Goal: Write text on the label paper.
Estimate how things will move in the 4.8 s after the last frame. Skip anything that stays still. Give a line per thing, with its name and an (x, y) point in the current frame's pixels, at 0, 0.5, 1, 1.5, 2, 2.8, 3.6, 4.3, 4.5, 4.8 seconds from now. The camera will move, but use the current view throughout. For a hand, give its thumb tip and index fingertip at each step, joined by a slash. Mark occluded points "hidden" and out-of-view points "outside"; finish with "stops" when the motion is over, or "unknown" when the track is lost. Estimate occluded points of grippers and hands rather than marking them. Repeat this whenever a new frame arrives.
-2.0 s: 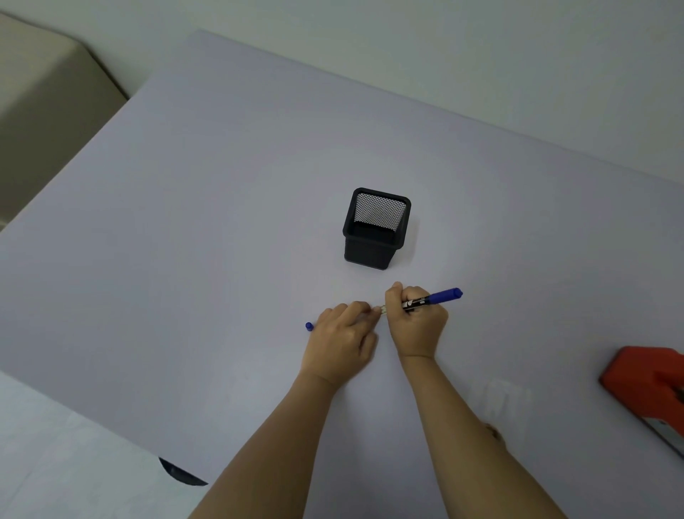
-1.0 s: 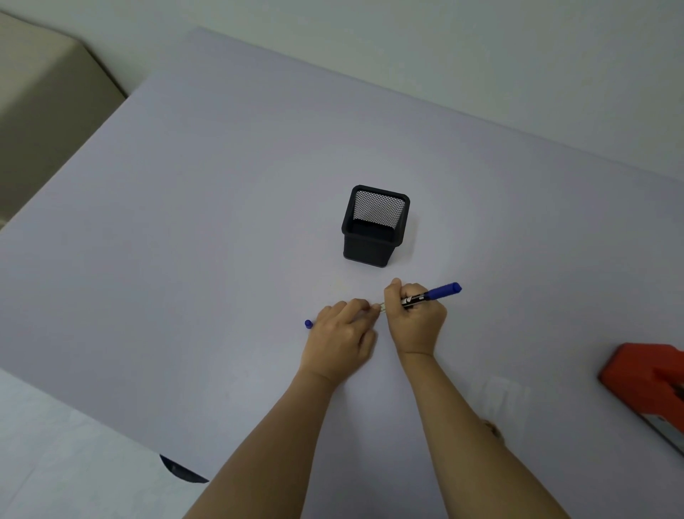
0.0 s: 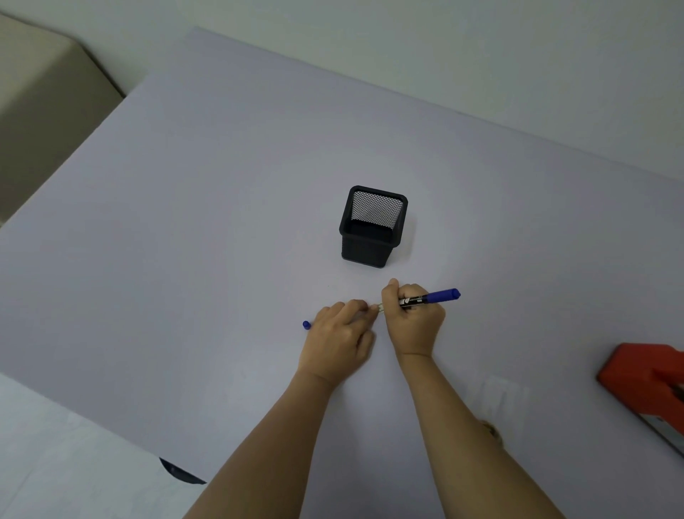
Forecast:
blue marker pen: (421, 300) (462, 291) (501, 306) (490, 309) (461, 305) (438, 299) (415, 178) (382, 215) stops
small blue pen cap: (307, 324) (307, 324) (307, 324) (337, 313) (384, 297) (377, 304) (371, 210) hidden hidden hidden
left hand: (364, 323)/(373, 311) (367, 319)/(373, 311) (371, 307)/(375, 297) (316, 318)/(322, 309) (371, 289)/(382, 289) (369, 283)/(382, 307) (335, 198)/(332, 189) (339, 234)/(331, 218) (366, 291)/(359, 277) (380, 309)/(376, 307)
right hand: (396, 279)/(396, 309) (436, 267)/(413, 291) (474, 281)/(455, 299) (470, 289)/(463, 299) (456, 282)/(443, 293) (419, 287)/(415, 294) (440, 152)/(442, 145) (403, 185)/(419, 165) (425, 249)/(422, 235) (391, 305)/(392, 286)

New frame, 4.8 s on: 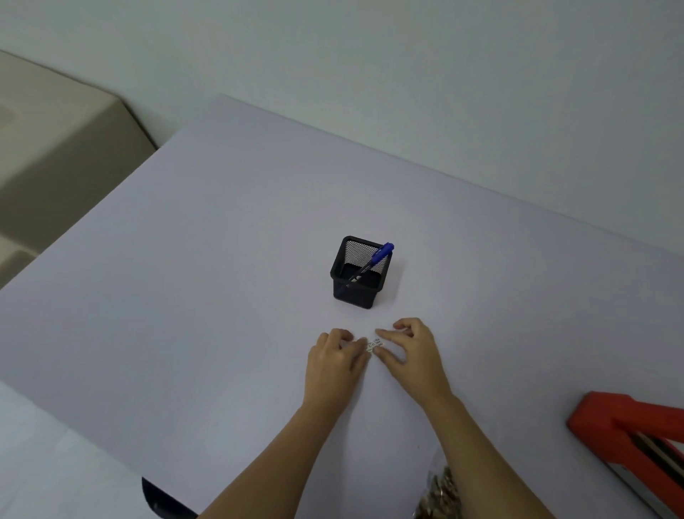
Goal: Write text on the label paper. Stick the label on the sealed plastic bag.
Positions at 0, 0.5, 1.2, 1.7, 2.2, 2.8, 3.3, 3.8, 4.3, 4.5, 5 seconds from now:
small white written label: (373, 345) (373, 348) (376, 346) (372, 345) (356, 343) (366, 346) (467, 435) (478, 450) (473, 447) (476, 451) (475, 454)
left hand: (365, 352)/(362, 349) (363, 347)/(363, 340) (367, 348)/(369, 335) (360, 340)/(367, 339) (347, 338)/(356, 340) (350, 345)/(354, 339) (451, 432)/(456, 430) (467, 441)/(475, 440) (466, 436)/(467, 433) stops
right hand: (376, 348)/(378, 330) (376, 349)/(378, 339) (382, 347)/(379, 340) (377, 346)/(375, 337) (382, 343)/(376, 336) (395, 354)/(392, 343) (484, 460)/(510, 452) (483, 460)/(506, 448) (490, 458)/(486, 450) (490, 452)/(488, 449) (483, 456)/(488, 452)

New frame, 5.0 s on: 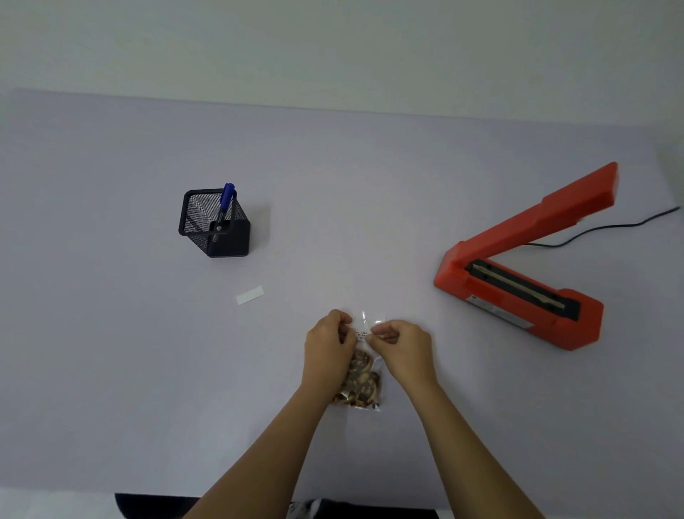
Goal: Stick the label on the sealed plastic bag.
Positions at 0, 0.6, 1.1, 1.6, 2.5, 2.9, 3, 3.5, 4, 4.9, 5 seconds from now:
small white written label: (361, 337) (359, 335) (358, 338) (355, 336) (356, 336) (356, 335) (356, 335) (347, 320) (341, 252) (346, 127) (346, 127)
clear plastic bag of brown pieces: (361, 369) (361, 369) (361, 369) (361, 369) (361, 369) (361, 369) (357, 367) (347, 350) (341, 283) (348, 152) (347, 152)
left hand: (349, 329)/(350, 320) (345, 330)/(350, 328) (347, 335)/(351, 332) (337, 347)/(349, 337) (341, 350)/(345, 335) (338, 343)/(344, 328) (339, 336)/(342, 322) (332, 312)/(333, 303) (325, 247)/(328, 244) (333, 116)/(331, 123) (334, 116)/(330, 122)
right hand: (368, 336)/(371, 331) (367, 335)/(367, 332) (368, 336)/(361, 327) (364, 331)/(372, 325) (372, 328)/(375, 323) (371, 334)/(376, 319) (368, 337)/(375, 318) (356, 316)/(366, 315) (353, 252)/(359, 245) (355, 120)/(364, 121) (355, 119)/(365, 121)

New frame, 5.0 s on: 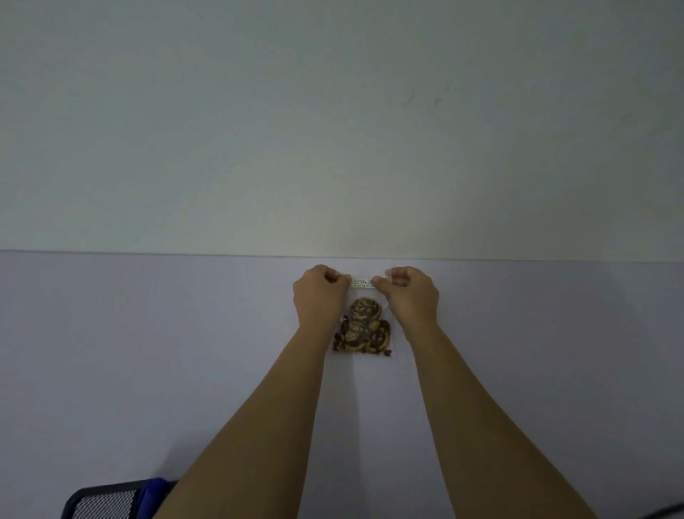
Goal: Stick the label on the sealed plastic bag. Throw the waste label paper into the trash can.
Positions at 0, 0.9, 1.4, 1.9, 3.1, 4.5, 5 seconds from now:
black mesh pen holder: (115, 506) (115, 506) outside (231, 394) (296, 279) stops
left hand: (344, 272)/(340, 278) (191, 361)/(190, 320) outside (162, 391)/(165, 439) (230, 426)/(231, 406) outside unknown
right hand: (374, 275)/(387, 273) (294, 388)/(315, 359) outside (253, 496)/(251, 405) outside/(323, 475) outside unknown

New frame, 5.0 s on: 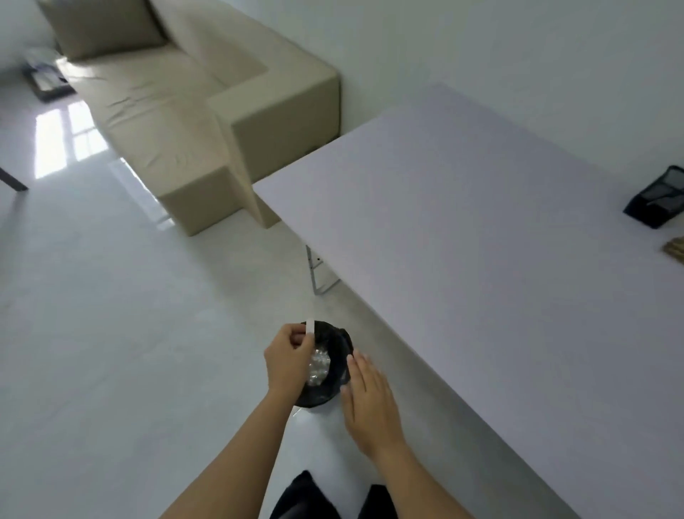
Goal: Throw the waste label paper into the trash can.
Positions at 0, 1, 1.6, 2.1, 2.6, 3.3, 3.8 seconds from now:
left hand: (311, 329)/(310, 327) (298, 366)/(298, 368) (276, 352)/(279, 363) (382, 278)/(386, 296) outside outside outside
right hand: (345, 376)/(348, 361) (329, 378)/(342, 362) (303, 353)/(318, 332) (416, 319)/(445, 289) outside outside outside

